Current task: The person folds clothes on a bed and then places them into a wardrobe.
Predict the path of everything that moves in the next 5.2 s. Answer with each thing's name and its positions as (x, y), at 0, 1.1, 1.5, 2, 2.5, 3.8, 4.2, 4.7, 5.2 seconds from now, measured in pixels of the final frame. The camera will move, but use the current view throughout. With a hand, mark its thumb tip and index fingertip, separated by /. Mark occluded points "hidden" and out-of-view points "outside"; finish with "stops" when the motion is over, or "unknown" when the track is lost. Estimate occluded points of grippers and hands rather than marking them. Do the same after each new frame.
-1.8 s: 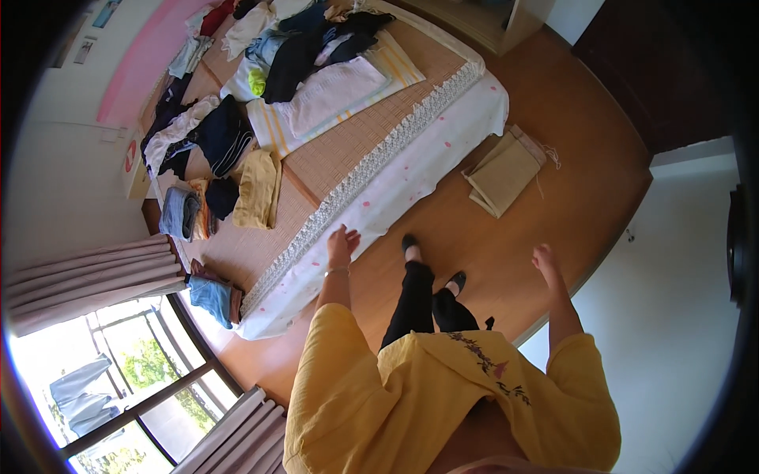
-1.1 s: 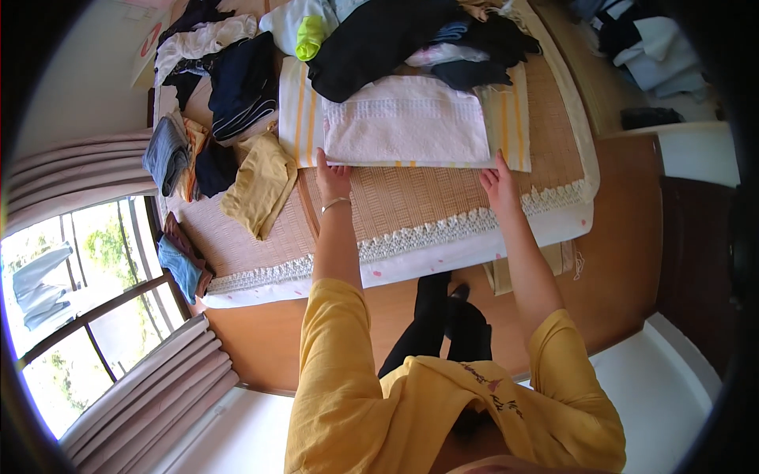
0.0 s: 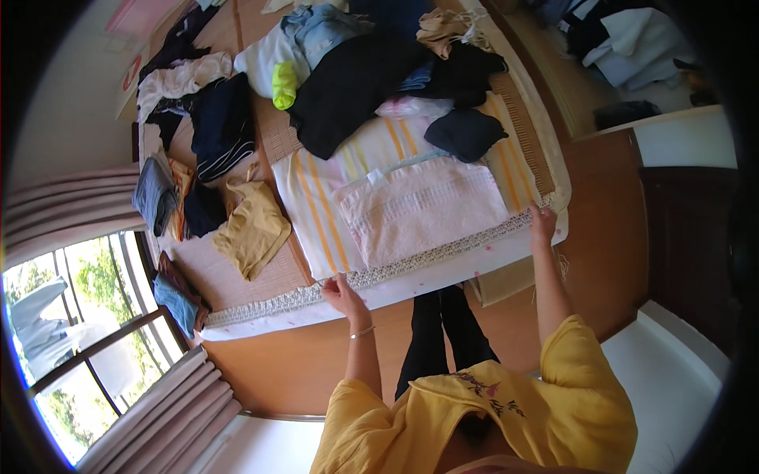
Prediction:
black folded trousers: (350, 85) (299, 68) (253, 68) (651, 467) (659, 438) (722, 291) (725, 220) (677, 136) (561, 86)
yellow-striped white towel: (397, 178) (521, 184) stops
left hand: (339, 271)/(334, 274) (274, 65)/(270, 65) (106, 114)/(128, 68) unknown
right hand: (529, 202)/(533, 206) (551, 247)/(551, 247) (585, 250)/(587, 236) unknown

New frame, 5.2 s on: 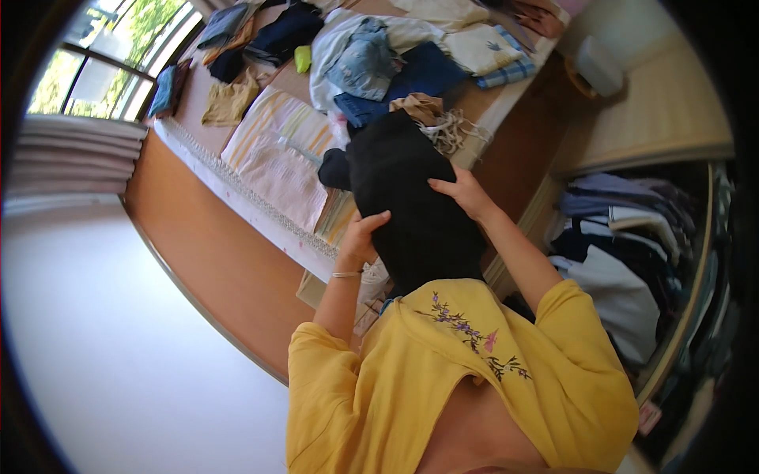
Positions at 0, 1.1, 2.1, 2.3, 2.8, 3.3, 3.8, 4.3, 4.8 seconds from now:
black folded trousers: (413, 201) (296, 157) stops
light blue denim shorts: (365, 59) (361, 57) outside (364, 21) outside (400, 64) (391, 66) (385, 54) (313, 39)
left hand: (386, 213)/(389, 197) (337, 94)/(341, 102) (269, 6)/outside (301, 35)/outside outside (381, 107)/(383, 101) (396, 74)/(382, 55) (403, 61)/(390, 41) (291, 32)/(289, 32)
right hand: (432, 180)/(428, 166) (385, 50)/(381, 48) outside outside outside (443, 77)/(436, 74) (416, 53)/(415, 57) (415, 32)/(408, 37) (450, 78)/(447, 66)

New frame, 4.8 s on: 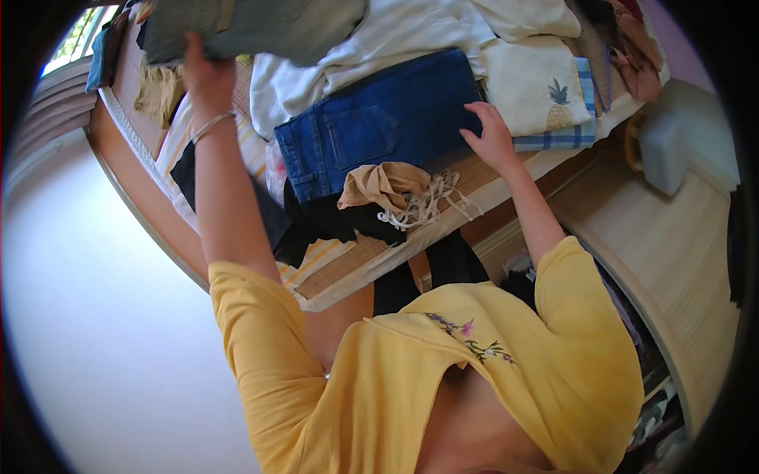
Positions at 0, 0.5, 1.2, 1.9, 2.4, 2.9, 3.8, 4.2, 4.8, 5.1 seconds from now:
black folded trousers: (263, 213) (263, 213) (263, 213) (263, 213) (263, 213) (249, 180) (219, 347) (259, 439) (244, 403) (301, 426)
light blue denim shorts: (249, 26) (298, 3) stops
dark blue folded jeans: (379, 122) (362, 136) (352, 148) (483, 267) (329, 181) (322, 46) (306, 142) outside outside outside
beige fringed scarf: (394, 190) (376, 212) (391, 211) stops
left hand: (202, 32)/(208, 18) (306, 197)/(318, 163) (276, 79)/outside unknown
right hand: (465, 129)/(470, 107) (383, 233)/(372, 216) (445, 29)/outside unknown

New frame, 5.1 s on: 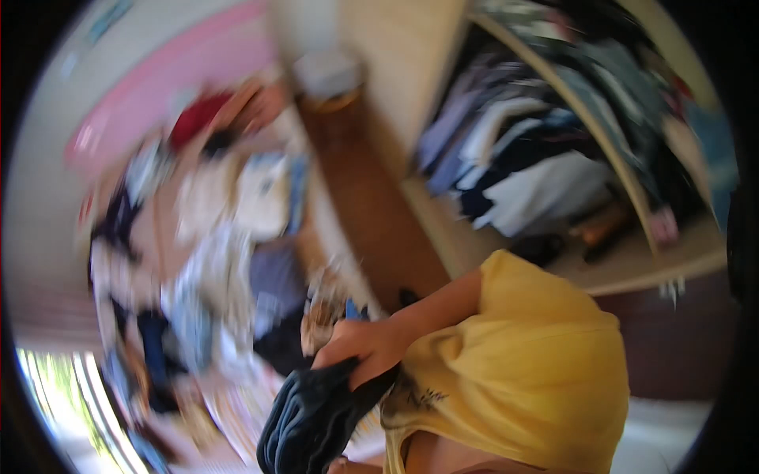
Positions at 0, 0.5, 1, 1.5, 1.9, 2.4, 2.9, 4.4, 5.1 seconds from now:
black folded trousers: (338, 427) (427, 256) (510, 175) (540, 195) (542, 273) (513, 359) (402, 374) (371, 316) (542, 332)
dark blue folded jeans: (294, 415) (436, 165) (563, 107) (597, 167) (598, 257) (562, 396) (393, 467) (380, 385) (600, 349)
small pink box: (663, 225) (663, 225) (663, 225) (663, 225) (663, 225) (660, 245) (582, 322) hidden hidden
left hand: (277, 427)/(245, 427) (410, 240)/(374, 213) (539, 126)/(512, 108) (562, 155)/(570, 145) (580, 184)/(615, 210) (654, 245)/(673, 237) (571, 309)/(596, 334) (563, 303)/(575, 309) (640, 211)/(639, 208)
right hand: (350, 396)/(319, 380) (500, 200)/(505, 141) (581, 201)/(571, 158) (588, 209)/(592, 205) (593, 283)/(597, 285) (547, 386)/(553, 389) (392, 410)/(391, 426) (375, 374)/(375, 398) (570, 360)/(577, 366)

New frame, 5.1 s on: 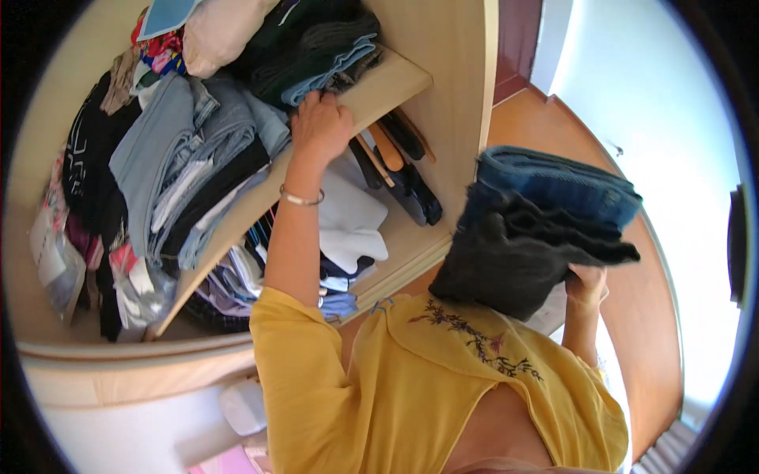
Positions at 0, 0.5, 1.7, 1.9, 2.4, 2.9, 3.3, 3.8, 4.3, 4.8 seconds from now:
black folded trousers: (522, 261) (526, 254) (517, 243) (508, 241) (479, 211) (455, 191) (537, 153) (550, 199) (444, 258) (358, 329)
dark blue folded jeans: (557, 187) (523, 180) (518, 163) (501, 162) (471, 121) (454, 92) (464, 79) (570, 121) (374, 156) (315, 214)
stack of dark folded trousers: (318, 53) (313, 46) (304, 38) (306, 41) (302, 37) (301, 46) (314, 45) stops
left hand: (339, 106)/(331, 99) (297, 104)/(314, 96) (292, 83)/(298, 74) (285, 69)/(298, 52) (274, 61)/(300, 37) (278, 67)/(301, 42) (422, 210)/(457, 130) (520, 213)/(518, 195) (463, 236)/(476, 226) (392, 290)/(413, 273)
right hand: (572, 264)/(574, 229) (562, 241)/(559, 213) (559, 230)/(557, 204) (549, 230)/(549, 202) (528, 196)/(525, 165) (514, 163)/(511, 134) (606, 135)/(586, 98) (608, 191)/(592, 172) (508, 269)/(539, 203) (407, 300)/(412, 230)

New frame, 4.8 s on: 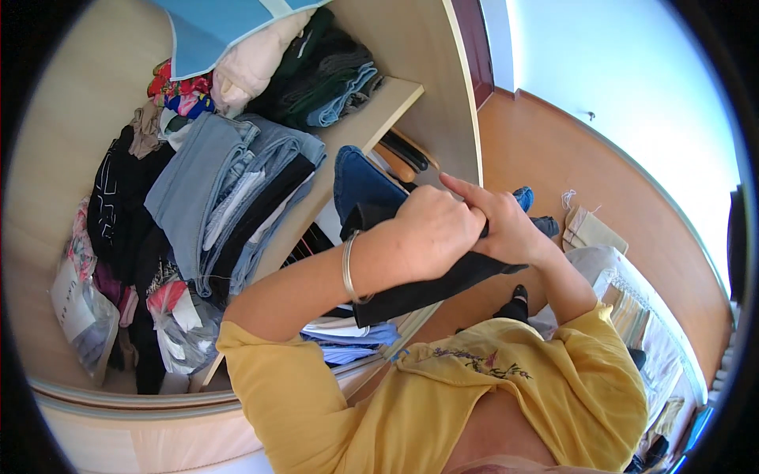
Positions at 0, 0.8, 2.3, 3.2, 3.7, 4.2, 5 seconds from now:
black folded trousers: (427, 284) (474, 194) (505, 145) (410, 116) (413, 154) (432, 157) (414, 154)
dark blue folded jeans: (368, 190) (451, 115) (460, 87) (349, 57) (335, 110) (345, 125) (336, 151)
stack of dark folded trousers: (323, 77) (323, 77) (315, 82) (300, 76) (309, 79) (300, 77) (298, 88)
left hand: (446, 238)/(459, 218) (437, 99)/(428, 75) (307, 117)/(309, 101) (309, 122)/(313, 109) (312, 121)/(318, 110) (323, 123)/(328, 116) (319, 108)/(317, 105)
right hand: (461, 243)/(449, 179) (503, 177)/(497, 167) (532, 137)/(524, 111) (438, 84)/(426, 51) (407, 99)/(402, 92) (416, 110)/(423, 108) (371, 98)/(374, 98)

